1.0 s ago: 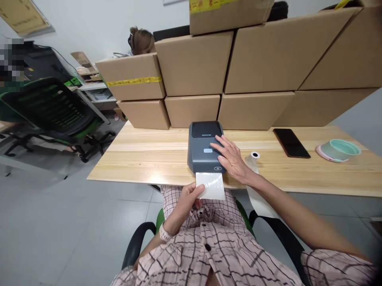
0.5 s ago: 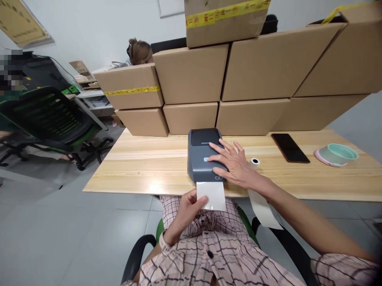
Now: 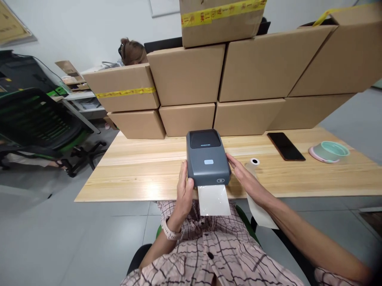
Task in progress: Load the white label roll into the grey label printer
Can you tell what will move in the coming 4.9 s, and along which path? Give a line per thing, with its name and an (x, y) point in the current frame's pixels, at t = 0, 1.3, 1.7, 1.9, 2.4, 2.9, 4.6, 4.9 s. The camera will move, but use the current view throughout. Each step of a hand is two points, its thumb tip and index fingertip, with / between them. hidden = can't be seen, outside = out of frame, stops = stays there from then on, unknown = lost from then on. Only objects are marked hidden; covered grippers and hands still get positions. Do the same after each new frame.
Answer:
grey label printer: (208, 159) (204, 144) stops
large white label roll: hidden (204, 152) (204, 152) (210, 141) (232, 139) stops
small white paper roll: (254, 165) (254, 165) (254, 165) (254, 165) (254, 165) (254, 164) (204, 158) (204, 158)
left hand: (190, 176)/(185, 161) (191, 156)/(188, 145) (190, 158)/(191, 149) stops
right hand: (233, 167)/(225, 154) (203, 130)/(199, 113) (203, 159)/(187, 137) (216, 154)/(196, 126) (228, 142)/(226, 122) (257, 170)/(244, 156) (203, 180)/(197, 174) (204, 181)/(198, 169)

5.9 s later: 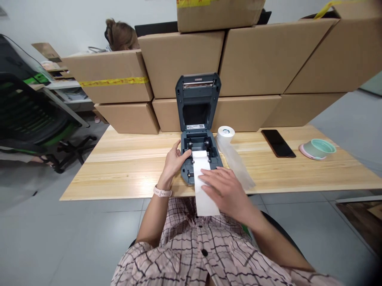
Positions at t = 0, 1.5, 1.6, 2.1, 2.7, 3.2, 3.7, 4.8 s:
small white paper roll: (199, 154) (199, 154) (199, 154) (199, 154) (199, 154) (199, 154) (200, 155) (246, 152)
left hand: (191, 150)/(181, 140) (194, 188)/(193, 194) (210, 202)/(204, 212) (194, 190)/(192, 201) (188, 154)/(181, 144) (190, 153)/(183, 138) (186, 148)/(185, 119) (195, 153)/(187, 128)
right hand: (205, 184)/(198, 176) (214, 166)/(204, 156) (214, 166)/(204, 157) (204, 170)/(200, 161) (217, 103)/(219, 72) (197, 147)/(190, 145) (197, 156)/(181, 142) (247, 154)/(243, 137)

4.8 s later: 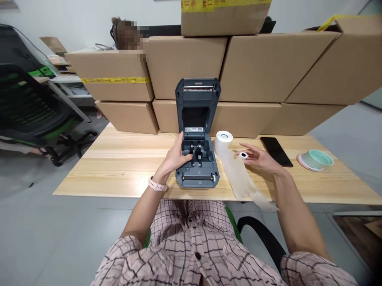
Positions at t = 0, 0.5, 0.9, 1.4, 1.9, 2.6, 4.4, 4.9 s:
grey label printer: (197, 143) (197, 143) (197, 143) (197, 143) (197, 143) (197, 143) (196, 158) (197, 158)
large white label roll: (223, 141) (212, 144) (203, 147) (194, 149) (195, 153) (195, 151) hidden hidden
left hand: (191, 156)/(185, 130) (183, 157)/(179, 132) (184, 154)/(176, 138) (183, 154)/(175, 137) (183, 155)/(179, 137) (183, 154)/(177, 138) (187, 184)/(170, 162) (186, 166)/(173, 154)

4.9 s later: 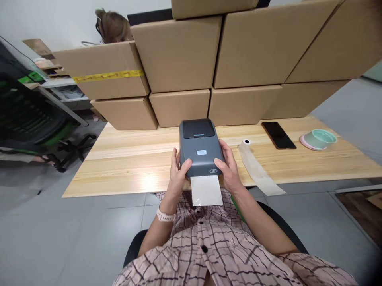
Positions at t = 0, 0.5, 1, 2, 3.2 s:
grey label printer: (201, 149) (198, 134) stops
left hand: (190, 157)/(175, 147) (189, 170)/(172, 157) (203, 195)/(193, 205) (178, 166)/(178, 151) (184, 148)/(184, 137)
right hand: (214, 159)/(220, 141) (214, 160)/(224, 139) (211, 161)/(205, 152) (231, 162)/(223, 147) (195, 149)/(184, 130)

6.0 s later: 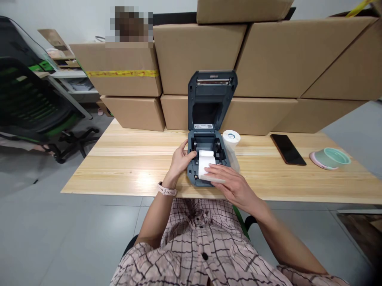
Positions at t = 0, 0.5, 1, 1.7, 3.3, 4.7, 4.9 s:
left hand: (197, 151)/(190, 139) (199, 151)/(191, 139) (199, 152)/(187, 136) (215, 208)/(220, 204) (215, 196)/(209, 206) (192, 152)/(193, 135) (190, 153)/(192, 133)
right hand: (214, 184)/(202, 175) (221, 183)/(207, 180) (230, 199)/(216, 184) (261, 79)/(224, 87) (221, 174)/(213, 159) (207, 154)/(200, 155) (208, 157)/(195, 152)

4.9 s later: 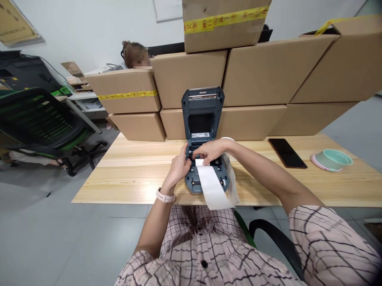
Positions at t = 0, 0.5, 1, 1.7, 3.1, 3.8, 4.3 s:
grey label printer: (205, 148) (205, 148) (205, 148) (205, 148) (205, 148) (205, 148) (206, 160)
large white label roll: (227, 144) (227, 144) (227, 144) (211, 149) (203, 155) (203, 155) hidden
small white paper roll: (202, 162) (251, 166) (246, 163) stops
left hand: (188, 160)/(189, 142) (189, 159)/(189, 145) (188, 160)/(189, 143) (188, 159)/(184, 143) (189, 158)/(188, 146) (201, 184)/(183, 165) (197, 187)/(178, 166)
right hand: (205, 163)/(193, 159) (251, 174)/(248, 167) (249, 156)/(241, 141) (214, 160)/(207, 146) (199, 208)/(194, 177) (241, 92)/(237, 81) (223, 161)/(208, 148)

